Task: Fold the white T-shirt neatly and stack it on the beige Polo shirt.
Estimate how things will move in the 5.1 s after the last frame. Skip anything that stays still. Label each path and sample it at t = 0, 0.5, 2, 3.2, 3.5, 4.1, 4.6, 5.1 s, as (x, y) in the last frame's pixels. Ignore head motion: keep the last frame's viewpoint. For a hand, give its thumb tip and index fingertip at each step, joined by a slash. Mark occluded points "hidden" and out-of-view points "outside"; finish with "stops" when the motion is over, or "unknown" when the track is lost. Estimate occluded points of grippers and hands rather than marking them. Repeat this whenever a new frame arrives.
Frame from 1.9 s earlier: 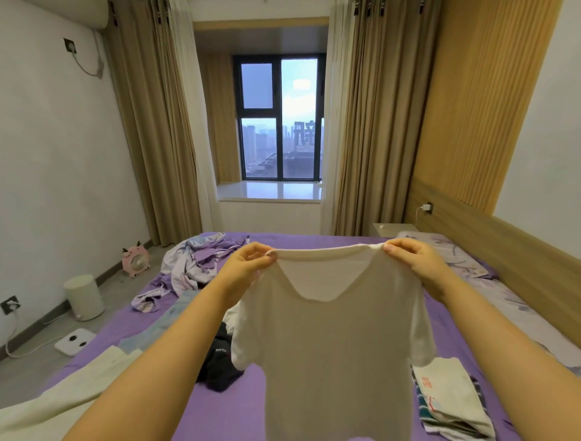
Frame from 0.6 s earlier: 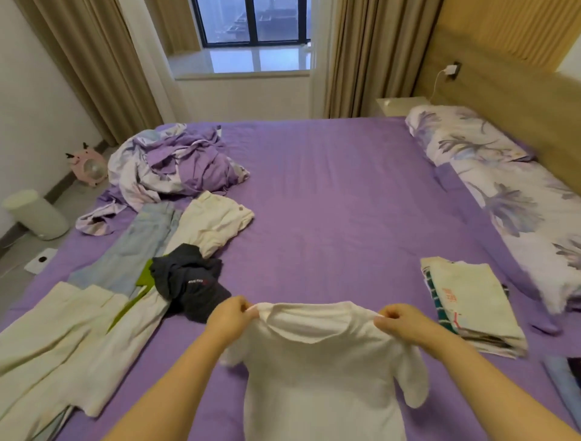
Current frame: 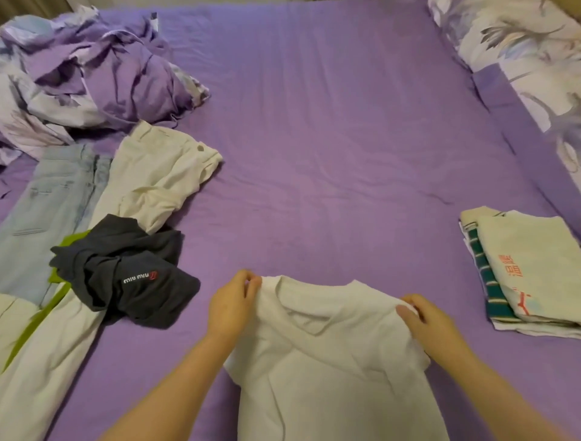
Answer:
white T-shirt: (331, 386) (334, 326) (332, 320) (334, 354) (324, 338) (313, 336) (307, 330) (319, 320)
left hand: (254, 277)/(253, 287) (252, 231)/(240, 242) (401, 297)/(393, 261) (236, 298)/(230, 277) (244, 269)/(230, 250) (237, 286)/(228, 289) (228, 293)/(226, 292) (218, 267)/(217, 274)
right hand: (398, 306)/(396, 310) (398, 233)/(390, 230) (418, 271)/(439, 251) (287, 309)/(290, 283) (257, 276)/(255, 254) (250, 260)/(249, 236) (256, 238)/(254, 245) (241, 301)/(252, 267)

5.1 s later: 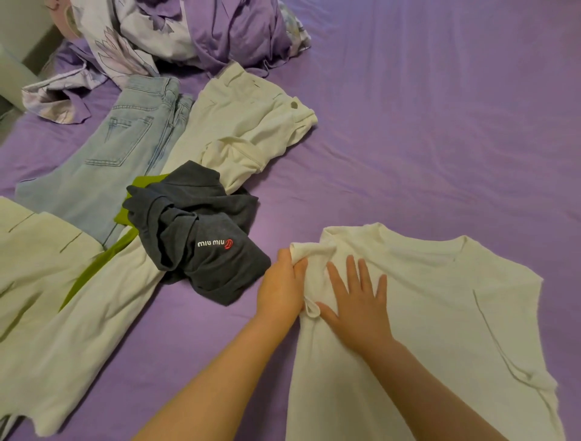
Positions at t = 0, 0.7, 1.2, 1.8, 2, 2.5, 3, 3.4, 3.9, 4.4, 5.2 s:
white T-shirt: (425, 355) (426, 390) (432, 417) outside outside (453, 406) (429, 368) (424, 362) (436, 358) (436, 360) (443, 333)
left hand: (301, 252)/(296, 259) (359, 314)/(358, 276) (326, 409)/(307, 379) outside outside (332, 402)/(351, 393) (407, 406)/(407, 388) (420, 400)/(430, 382) (435, 395)/(429, 388) (417, 374)/(408, 364) (357, 255)/(346, 255)
right hand: (318, 298)/(334, 260) (395, 361)/(413, 321) outside/(407, 414) outside outside outside/(447, 428) outside outside/(494, 418) (554, 433)/(537, 403) (550, 423)/(556, 421) (567, 282)/(564, 292)

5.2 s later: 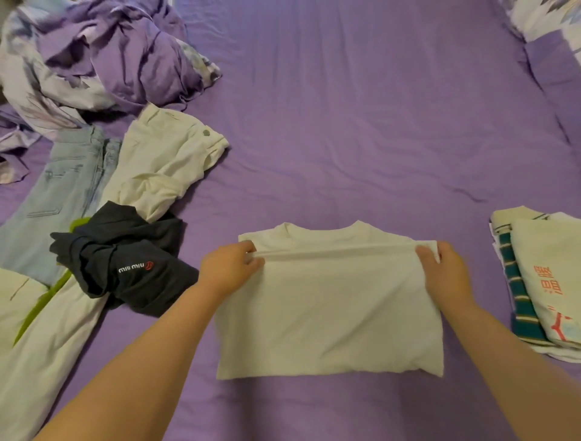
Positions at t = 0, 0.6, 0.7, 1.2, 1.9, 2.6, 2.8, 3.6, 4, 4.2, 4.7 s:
white T-shirt: (331, 305) (322, 293) (321, 294) (325, 293) (291, 290) (269, 291) (273, 292) (275, 294) (321, 316) (392, 314) outside
left hand: (258, 255)/(250, 256) (344, 299)/(338, 278) (361, 311)/(350, 287) (379, 317)/(366, 282) (288, 236)/(315, 246) (249, 249)/(229, 231) (253, 247)/(241, 226) (243, 275)/(246, 276) (277, 283)/(284, 279) (343, 279)/(348, 270) (580, 238)/(574, 226)
right hand: (421, 245)/(423, 254) (397, 275)/(421, 254) (399, 284)/(427, 269) (408, 304)/(411, 305) (291, 300)/(304, 249) (230, 329)/(232, 287) (251, 320)/(244, 289) (301, 298)/(304, 286) (358, 311)/(351, 277) (437, 309)/(430, 271) outside

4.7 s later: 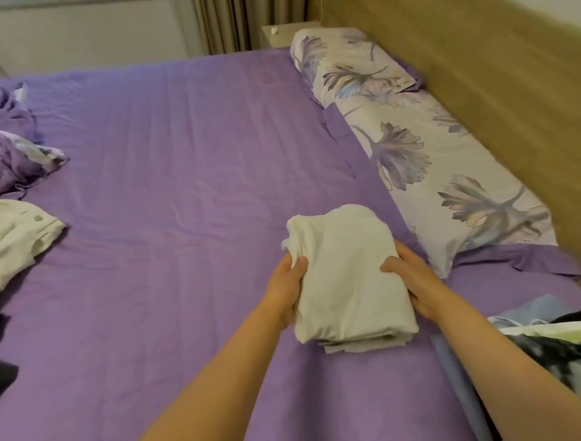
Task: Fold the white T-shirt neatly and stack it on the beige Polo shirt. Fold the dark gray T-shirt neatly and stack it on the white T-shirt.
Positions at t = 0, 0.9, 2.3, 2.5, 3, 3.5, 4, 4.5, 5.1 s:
dark gray T-shirt: (5, 373) (5, 373) (5, 373) (3, 353) outside outside outside outside outside
left hand: (304, 257)/(307, 247) (310, 366)/(313, 371) outside outside outside outside unknown
right hand: (379, 267)/(370, 243) (332, 321)/(337, 303) outside outside outside outside unknown

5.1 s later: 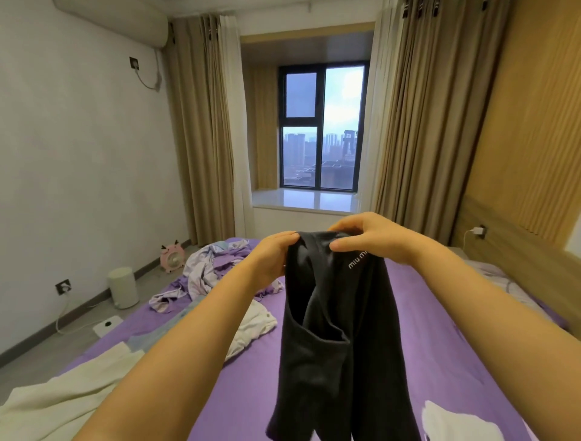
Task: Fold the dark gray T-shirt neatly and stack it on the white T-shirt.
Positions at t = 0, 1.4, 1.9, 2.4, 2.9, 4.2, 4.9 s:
dark gray T-shirt: (340, 336) (297, 367) (296, 383) (283, 376) (292, 390) (311, 388) (322, 382)
left hand: (299, 235)/(311, 240) (289, 303)/(294, 307) (263, 342)/(259, 351) (252, 299)/(245, 317) (259, 328)/(267, 300) (321, 284)/(323, 282) (299, 323)/(295, 322)
right hand: (328, 242)/(322, 237) (288, 269)/(287, 274) (300, 288)/(299, 293) (345, 292)/(341, 294) (355, 290)/(352, 295) (329, 288)/(328, 285) (328, 274)/(325, 274)

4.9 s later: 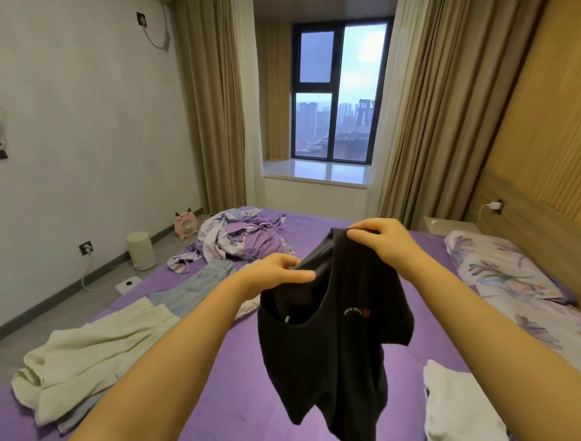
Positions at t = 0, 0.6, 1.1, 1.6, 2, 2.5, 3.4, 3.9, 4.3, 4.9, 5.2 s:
dark gray T-shirt: (338, 327) (329, 322) (322, 326) (309, 372) (281, 420) (286, 398) (305, 391) (308, 382) (310, 383) (305, 385) (305, 386)
left hand: (317, 274)/(312, 275) (273, 272)/(261, 276) (272, 276)/(283, 271) (256, 281)/(247, 290) (249, 367)/(243, 372) (267, 348)/(263, 350) (320, 388)/(321, 375) (347, 373)/(347, 353) (347, 374)/(351, 356) (271, 351)/(268, 336) (269, 347)/(264, 340)
right hand: (347, 231)/(344, 231) (380, 243)/(375, 242) (390, 258)/(385, 257) (352, 299)/(349, 310) (336, 381)/(337, 387) (342, 372)/(340, 373) (350, 368)/(365, 367) (362, 365)/(381, 371) (358, 378)/(368, 353) (317, 365)/(329, 357) (272, 366)/(276, 350)

